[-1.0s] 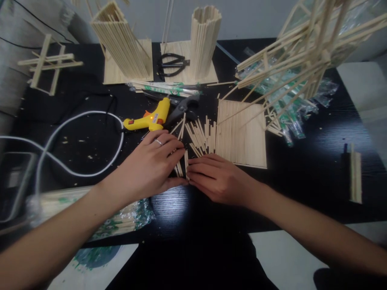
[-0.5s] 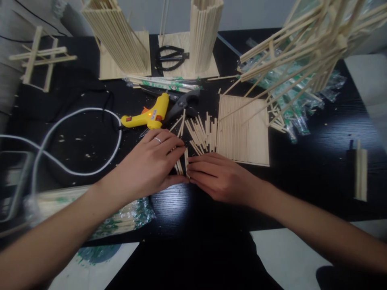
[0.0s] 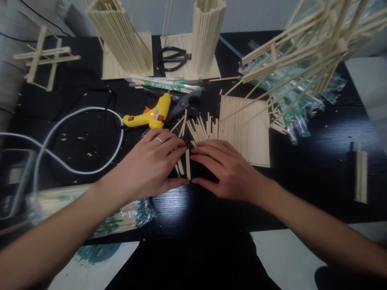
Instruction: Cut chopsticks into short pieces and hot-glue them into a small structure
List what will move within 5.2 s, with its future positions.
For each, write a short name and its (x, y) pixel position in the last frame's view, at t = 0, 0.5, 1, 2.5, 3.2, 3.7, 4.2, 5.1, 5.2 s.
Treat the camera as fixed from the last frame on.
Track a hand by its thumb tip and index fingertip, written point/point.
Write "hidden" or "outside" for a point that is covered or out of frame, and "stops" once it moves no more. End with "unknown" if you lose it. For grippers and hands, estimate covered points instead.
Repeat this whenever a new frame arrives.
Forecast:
glued pair of short sticks: (188, 164) (188, 164) (188, 164) (188, 165) (188, 164) (190, 176) (188, 173) (195, 170) (195, 172)
left hand: (188, 179)/(187, 150) (188, 177)/(186, 149) (189, 178)/(186, 152) (189, 176)/(187, 152) (189, 175)/(184, 152) (183, 162)/(183, 158) (184, 164)/(185, 163) (185, 166)/(198, 155) (187, 168)/(199, 159)
right hand: (195, 178)/(190, 159) (193, 179)/(188, 157) (194, 178)/(186, 157) (196, 177)/(185, 160) (195, 176)/(188, 160) (194, 192)/(197, 183) (192, 192)/(195, 189) (198, 178)/(202, 169) (197, 179)/(203, 168)

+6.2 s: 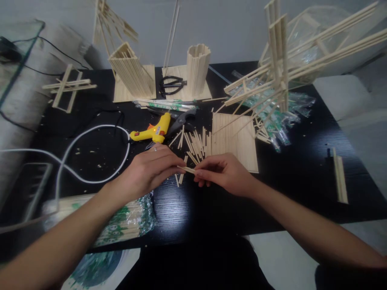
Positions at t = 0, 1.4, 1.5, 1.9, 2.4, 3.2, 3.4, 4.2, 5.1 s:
glued pair of short sticks: (189, 170) (210, 148) (203, 151) (187, 177) (187, 178) (205, 153) (200, 159) (194, 174) (193, 175)
glued pair of short sticks: (183, 173) (183, 173) (183, 173) (183, 173) (183, 173) (184, 164) (187, 167) (185, 170) (189, 175)
left hand: (180, 172)/(187, 166) (174, 158)/(173, 163) (174, 158)/(174, 162) (177, 159)/(181, 156) (183, 184)/(190, 159) (185, 180)/(187, 147) (187, 184)/(189, 149) (179, 164)/(185, 167) (187, 181)/(190, 152)
right hand: (194, 175)/(194, 175) (211, 148)/(212, 149) (203, 157)/(206, 153) (195, 177)/(192, 164) (186, 199)/(185, 165) (216, 145)/(196, 151) (207, 146)/(192, 165) (189, 174)/(186, 183) (187, 180)/(190, 185)

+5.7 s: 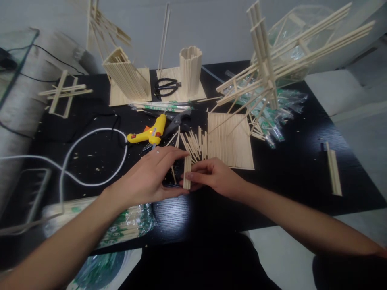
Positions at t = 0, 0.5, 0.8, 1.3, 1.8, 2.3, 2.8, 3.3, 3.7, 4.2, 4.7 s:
yellow hot glue gun: (152, 132) (152, 132) (152, 132) (152, 132) (152, 132) (152, 132) (152, 132) (154, 132) (146, 129) (147, 146) (149, 149)
glued pair of short sticks: (189, 172) (188, 174) (187, 174) (181, 172) (127, 124) (122, 122) (129, 122) stops
glued pair of short sticks: (186, 172) (185, 174) (184, 174) (179, 172) (127, 128) (123, 126) (129, 125) stops
short chopstick piece: hidden hidden hidden (188, 160) (186, 160) (184, 164) (184, 165) stops
short chopstick piece: hidden hidden hidden (190, 158) (187, 158) (185, 163) (186, 164) (186, 170) (187, 170) (192, 160) (192, 160)
left hand: (186, 189)/(187, 156) (187, 191)/(188, 158) (186, 190)/(187, 158) (183, 187)/(184, 157) (143, 132)/(122, 122) (137, 128)/(117, 118) (136, 126)/(129, 119) (144, 147)/(152, 129) (145, 138)/(145, 127) (153, 154)/(149, 151) (152, 157)/(149, 154)
right hand: (182, 182)/(186, 182) (182, 182)/(186, 185) (182, 181)/(184, 184) (196, 163)/(194, 163) (197, 163)/(189, 164) (195, 166)/(187, 167) (192, 169)/(188, 169) (193, 181)/(184, 175) (190, 184)/(184, 169) (192, 175)/(193, 158) (193, 176)/(191, 160)

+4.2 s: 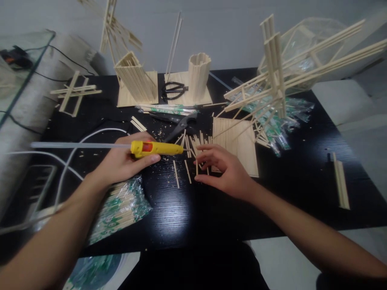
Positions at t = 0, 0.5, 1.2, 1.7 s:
yellow hot glue gun: (154, 149) (155, 151) (150, 145) (147, 140)
short chopstick piece: (197, 164) (196, 165) (194, 168) (190, 173)
left hand: (159, 156)/(155, 153) (157, 159)/(154, 156) (153, 155)/(152, 151) (152, 149)/(153, 143)
right hand: (197, 179)/(198, 162) (197, 181)/(195, 164) (196, 180)/(190, 168) (192, 188)/(185, 166)

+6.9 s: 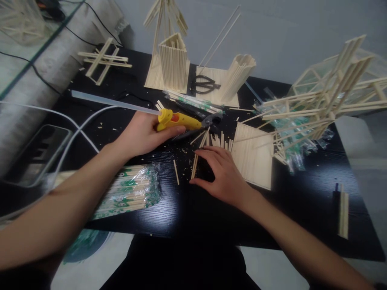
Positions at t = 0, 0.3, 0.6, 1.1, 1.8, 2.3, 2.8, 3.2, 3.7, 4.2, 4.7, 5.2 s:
yellow hot glue gun: hidden hidden (178, 124) (191, 147) (197, 156) (190, 144) (190, 141) (194, 150) (196, 153) stops
short chopstick piece: (193, 167) (198, 168) (202, 172) stops
short chopstick piece: (196, 168) (200, 168) (205, 172) stops
short chopstick piece: hidden hidden hidden hidden hidden (216, 158) (213, 160) (210, 164) (207, 169) (206, 169) stops
right hand: (190, 180)/(194, 153) (196, 181)/(199, 154) (201, 187)/(205, 157) (210, 187)/(206, 178) (207, 184)/(201, 180) (219, 172)/(216, 168) (215, 179)/(208, 174) (215, 180)/(208, 177) (213, 182)/(206, 177) (212, 180)/(205, 177) (209, 181)/(205, 177) (207, 184)/(205, 177)

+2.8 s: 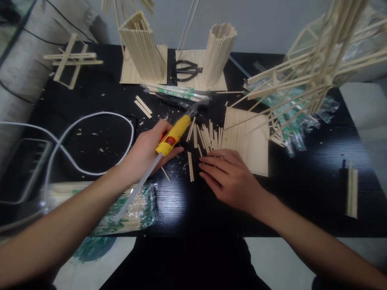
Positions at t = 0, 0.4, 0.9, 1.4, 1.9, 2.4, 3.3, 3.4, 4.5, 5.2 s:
yellow hot glue gun: (173, 136) (180, 145) (181, 148) (183, 149) (183, 148) (183, 147) (185, 151) (185, 152) (185, 151) (160, 124)
short chopstick piece: (201, 153) (199, 157) (196, 163) (195, 163) (195, 164) (194, 166) stops
left hand: (181, 150)/(173, 140) (186, 160)/(178, 146) (186, 162)/(179, 148) (187, 162)/(179, 149) (187, 161)/(180, 148) (187, 161)/(180, 148) (188, 163)/(183, 150) (188, 163)/(182, 150) (189, 162)/(182, 149) (178, 137)/(168, 131)
right hand: (205, 172)/(197, 168) (205, 174)/(197, 172) (202, 176)/(195, 172) (201, 174)/(194, 172) (199, 175)/(195, 172) (198, 179)/(195, 171) (196, 180)/(191, 174) (196, 180)/(191, 174) (196, 179)/(190, 178) (213, 170)/(208, 153)

